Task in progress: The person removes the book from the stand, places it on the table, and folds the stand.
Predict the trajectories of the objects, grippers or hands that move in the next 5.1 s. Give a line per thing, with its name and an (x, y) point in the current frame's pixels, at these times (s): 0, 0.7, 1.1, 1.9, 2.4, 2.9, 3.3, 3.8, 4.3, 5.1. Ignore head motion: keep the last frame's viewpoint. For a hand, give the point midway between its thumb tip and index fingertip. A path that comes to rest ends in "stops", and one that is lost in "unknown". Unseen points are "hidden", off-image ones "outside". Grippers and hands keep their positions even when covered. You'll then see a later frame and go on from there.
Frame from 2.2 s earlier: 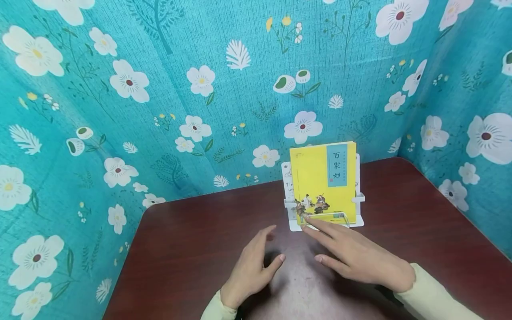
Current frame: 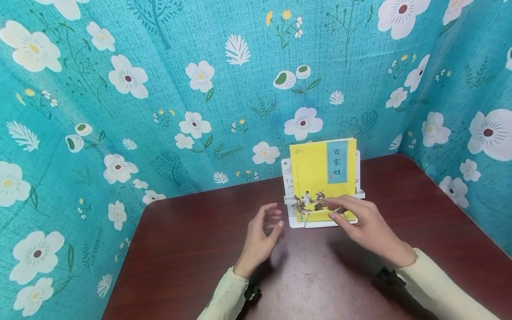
left hand: (285, 214) (286, 209) (286, 205) (287, 201) (288, 199) (289, 195) (291, 194) (293, 190) (293, 186) (296, 185)
right hand: (330, 211) (339, 201) (344, 197) (352, 190) (358, 185) (361, 180) (363, 178) (366, 178) (363, 177) (362, 174)

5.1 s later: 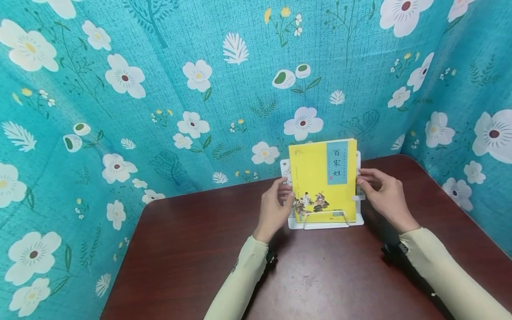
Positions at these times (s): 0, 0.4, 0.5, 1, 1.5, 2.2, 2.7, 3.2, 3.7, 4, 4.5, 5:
yellow book: (323, 180) (323, 180) (323, 181) (324, 180) (323, 180) (322, 173) (322, 167) (323, 163) (323, 159) (322, 157) (318, 165) (308, 175)
left hand: (295, 186) (297, 186) (297, 187) (298, 187) (298, 187) (297, 182) (297, 176) (296, 172) (295, 169) (293, 168) (289, 173) (280, 183)
right hand: (363, 175) (363, 177) (362, 179) (361, 182) (361, 181) (359, 173) (359, 168) (359, 163) (360, 160) (361, 160) (358, 165) (346, 174)

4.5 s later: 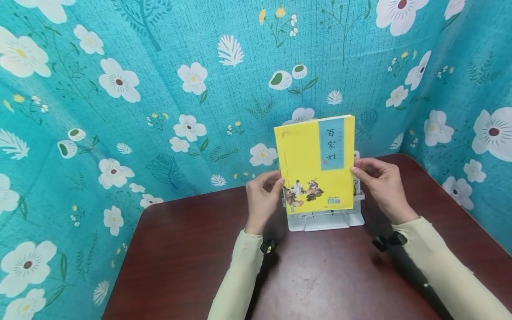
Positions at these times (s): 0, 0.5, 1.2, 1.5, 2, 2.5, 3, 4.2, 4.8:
yellow book: (316, 166) (306, 176) (294, 189) (288, 195) (277, 206) (269, 214) (257, 223) (247, 233) (248, 237)
left hand: (287, 175) (278, 186) (265, 197) (259, 202) (249, 212) (241, 221) (230, 228) (221, 238) (223, 241)
right hand: (357, 165) (344, 175) (331, 188) (324, 193) (313, 203) (303, 212) (291, 219) (277, 227) (278, 233)

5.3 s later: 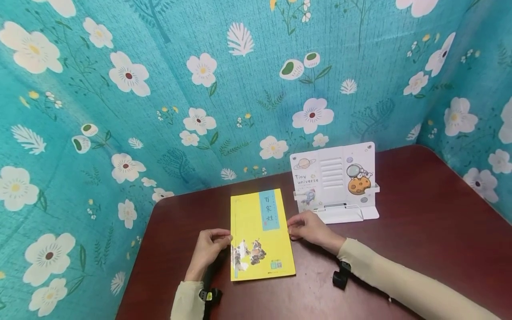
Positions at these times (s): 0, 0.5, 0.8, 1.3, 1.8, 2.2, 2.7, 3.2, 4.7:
yellow book: (260, 234) (253, 238) (246, 243) (248, 247) stops
left hand: (235, 236) (235, 239) (231, 241) (231, 243) (232, 245) (232, 240) (248, 220) (263, 214) (285, 201)
right hand: (291, 230) (290, 232) (285, 234) (286, 236) (287, 238) (288, 236) (291, 235) (293, 231) (324, 198)

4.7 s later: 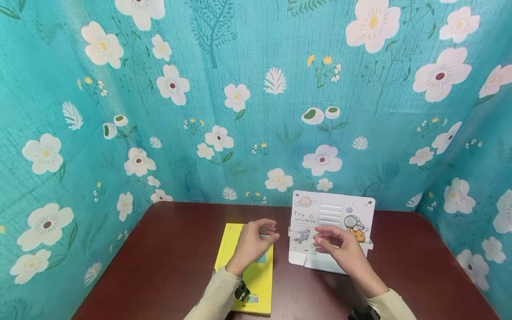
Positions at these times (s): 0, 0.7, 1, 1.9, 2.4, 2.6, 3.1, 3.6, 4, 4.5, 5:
left hand: (282, 229) (286, 228) (288, 226) (293, 223) (293, 219) (293, 218) (295, 216) (297, 216) (296, 216) (296, 217) (296, 221)
right hand: (320, 234) (333, 227) (336, 226) (348, 221) (360, 219) (364, 219) (371, 218) (378, 218) (379, 220) (374, 223) (373, 221)

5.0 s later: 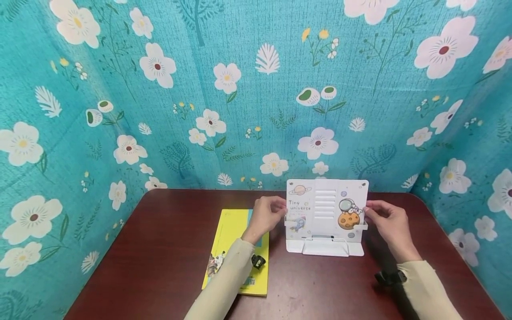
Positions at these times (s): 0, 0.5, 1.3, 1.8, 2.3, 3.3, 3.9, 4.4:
white book stand with astronaut print: (326, 215) (325, 217) (327, 219) (326, 222) (328, 228) (331, 233) stops
left hand: (292, 207) (292, 212) (294, 221) (296, 229) (302, 240) (316, 252) (322, 257) (329, 260)
right hand: (369, 205) (369, 204) (367, 203) (365, 202) (363, 201) (354, 200) (345, 197) (339, 197)

